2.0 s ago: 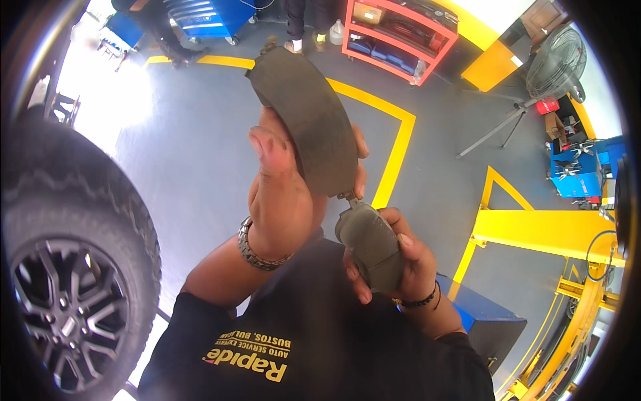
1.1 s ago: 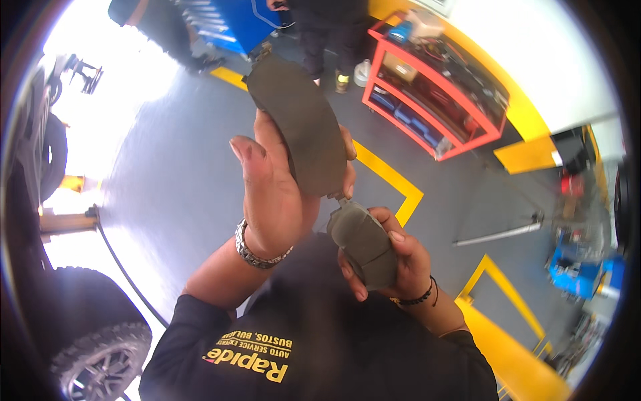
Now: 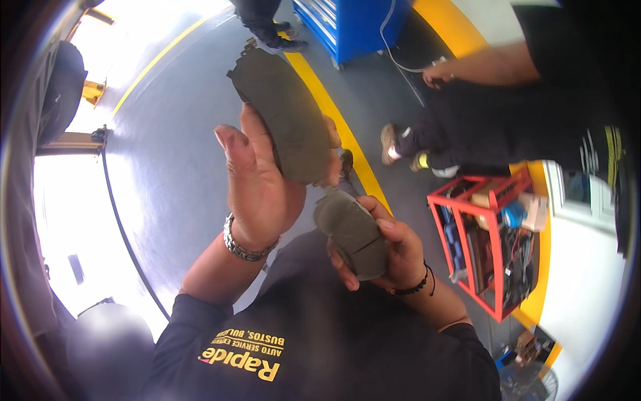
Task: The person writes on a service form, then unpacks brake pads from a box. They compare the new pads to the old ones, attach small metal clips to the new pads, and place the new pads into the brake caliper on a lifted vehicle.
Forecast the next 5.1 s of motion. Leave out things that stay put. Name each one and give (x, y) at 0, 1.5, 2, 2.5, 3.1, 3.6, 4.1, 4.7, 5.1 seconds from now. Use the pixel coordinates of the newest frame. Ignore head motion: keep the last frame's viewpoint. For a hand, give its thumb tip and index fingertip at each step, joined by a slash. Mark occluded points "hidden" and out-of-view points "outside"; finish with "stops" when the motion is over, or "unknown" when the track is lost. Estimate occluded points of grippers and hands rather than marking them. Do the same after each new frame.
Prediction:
worn brown brake pad with clips: (283, 115) outside outside outside outside outside outside stops
new grey brake pad: (352, 235) outside outside outside outside outside outside stops
left hand: (191, 134)/(289, 87) outside outside outside outside outside outside stops
right hand: (387, 219)/(341, 209) outside outside outside outside outside outside stops

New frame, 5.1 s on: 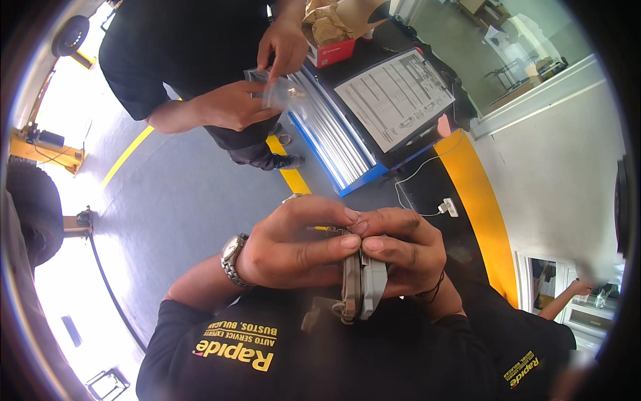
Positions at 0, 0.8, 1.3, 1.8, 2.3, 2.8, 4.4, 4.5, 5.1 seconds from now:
worn brown brake pad with clips: (352, 281) (352, 271) (340, 192) (333, 186) (356, 201) (361, 220) (427, 257) (425, 253) (394, 217)
new grey brake pad: (374, 281) (375, 269) (355, 191) (346, 187) (366, 211) (369, 227) hidden hidden hidden
left hand: (346, 266)/(362, 241) (346, 257)/(358, 223) (335, 224)/(339, 169) (336, 200)/(333, 172) (354, 212)/(333, 172) (311, 178)/(316, 152) (381, 301)/(366, 258) (381, 298)/(364, 255) (363, 270)/(337, 230)
right hand: (352, 276)/(359, 246) (352, 265)/(358, 226) (343, 212)/(346, 163) (341, 180)/(333, 167) (374, 194)/(353, 183) (381, 216)/(365, 192) (459, 277)/(449, 202) (457, 273)/(448, 199) (434, 231)/(404, 162)

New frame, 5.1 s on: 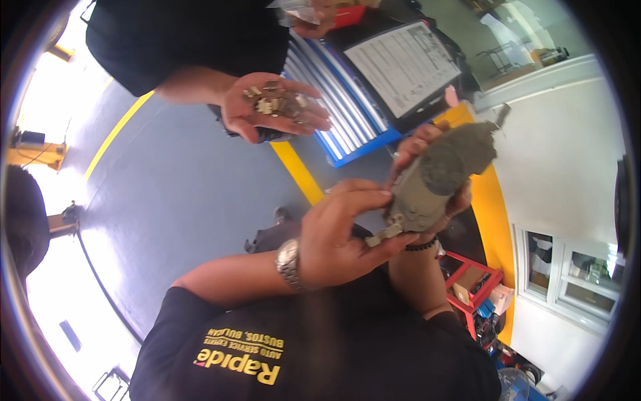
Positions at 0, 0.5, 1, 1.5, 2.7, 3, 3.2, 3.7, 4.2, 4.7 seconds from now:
worn brown brake pad with clips: (441, 178) (458, 180) (449, 166) (442, 164) (449, 161) (458, 173) (468, 179) (475, 174) (463, 178) (437, 155)
new grey brake pad: hidden (418, 192) (409, 177) hidden hidden hidden (430, 189) (446, 184) (413, 194) hidden
left hand: (403, 238)/(385, 192) (417, 251)/(394, 198) (404, 239)/(387, 185) (394, 239)/(376, 189) (399, 234)/(374, 189) (411, 244)/(398, 203) (415, 253)/(406, 215) (420, 264)/(408, 222) (401, 255)/(390, 208) (379, 231)/(362, 187)
right hand: (478, 194)/(445, 123) (483, 203)/(459, 112) (486, 183)/(444, 99) (483, 177)/(437, 99) (497, 186)/(449, 92) (502, 193)/(460, 103) (503, 199)/(468, 109) (494, 143)/(477, 103) (488, 211)/(457, 104) (475, 188)/(425, 89)

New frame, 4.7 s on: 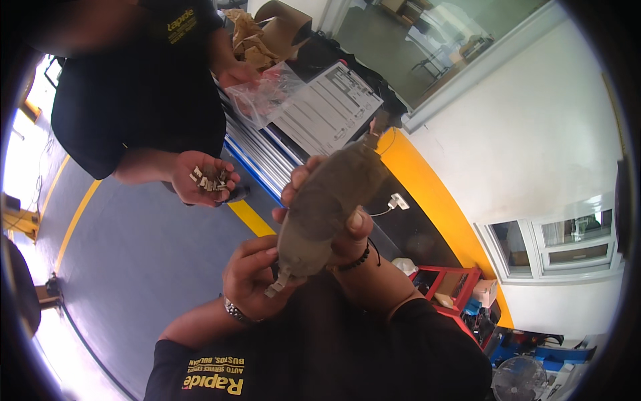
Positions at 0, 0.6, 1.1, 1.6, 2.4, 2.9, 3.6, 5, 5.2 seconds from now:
worn brown brake pad with clips: (327, 208) (319, 204) (276, 230) (310, 361) outside outside outside outside outside
new grey brake pad: hidden hidden hidden (311, 351) outside outside outside outside outside
left hand: (302, 276)/(272, 248) (295, 270)/(263, 244) (306, 293)/(263, 281) (354, 358)/(322, 371) outside outside outside outside outside
right hand: (357, 230)/(305, 156) (353, 218)/(294, 152) (292, 221)/(242, 207) (323, 363)/(296, 364) outside outside outside outside outside

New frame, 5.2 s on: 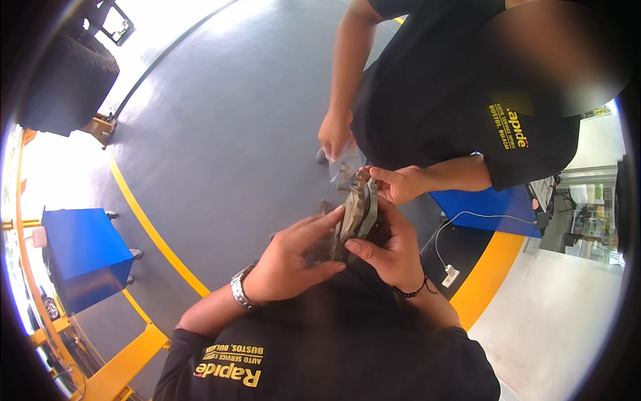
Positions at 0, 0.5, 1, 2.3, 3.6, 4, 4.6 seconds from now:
worn brown brake pad with clips: (350, 221) (366, 231) (384, 229) (423, 257) (197, 274) (94, 230) (54, 193)
new grey brake pad: (368, 219) (387, 226) hidden hidden hidden hidden (53, 187)
clear plastic bag of clips: (347, 162) (347, 162) (347, 162) (347, 162) (163, 274) (88, 270) (46, 238)
left hand: (337, 266)/(340, 207) (318, 253)/(322, 212) (255, 203)/(256, 205) (294, 197)/(286, 177) (234, 239)/(229, 225) (132, 258)/(129, 253) (76, 242)/(75, 246)
right hand: (352, 245)/(360, 195) (367, 242)/(369, 200) (391, 242)/(388, 199) (438, 281)/(419, 218) (211, 294)/(180, 247) (91, 228)/(92, 219) (52, 193)/(54, 193)

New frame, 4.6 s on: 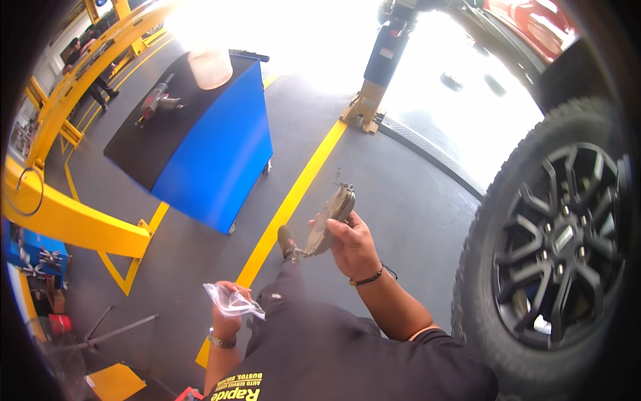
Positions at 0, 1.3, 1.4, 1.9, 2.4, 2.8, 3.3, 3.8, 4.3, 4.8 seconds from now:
worn brown brake pad with clips: (329, 221) (308, 3) outside outside outside (396, 2) (431, 18) (451, 27) stops
new grey brake pad: (343, 215) (326, 1) outside outside outside (398, 2) (433, 18) (453, 28) stops
clear plastic bag of clips: (233, 301) outside outside outside outside outside outside (428, 4) (447, 19) (447, 17)
left hand: (244, 295)/(233, 287) outside/(313, 1) outside outside outside (392, 2)/(397, 3) outside (425, 11)/(425, 11) (443, 25)/(445, 27) (442, 24)/(444, 26)
right hand: (330, 221)/(324, 206) outside/(325, 3) outside/(329, 1) outside outside outside/(399, 3) (429, 17)/(434, 19) (449, 27)/(453, 28) stops

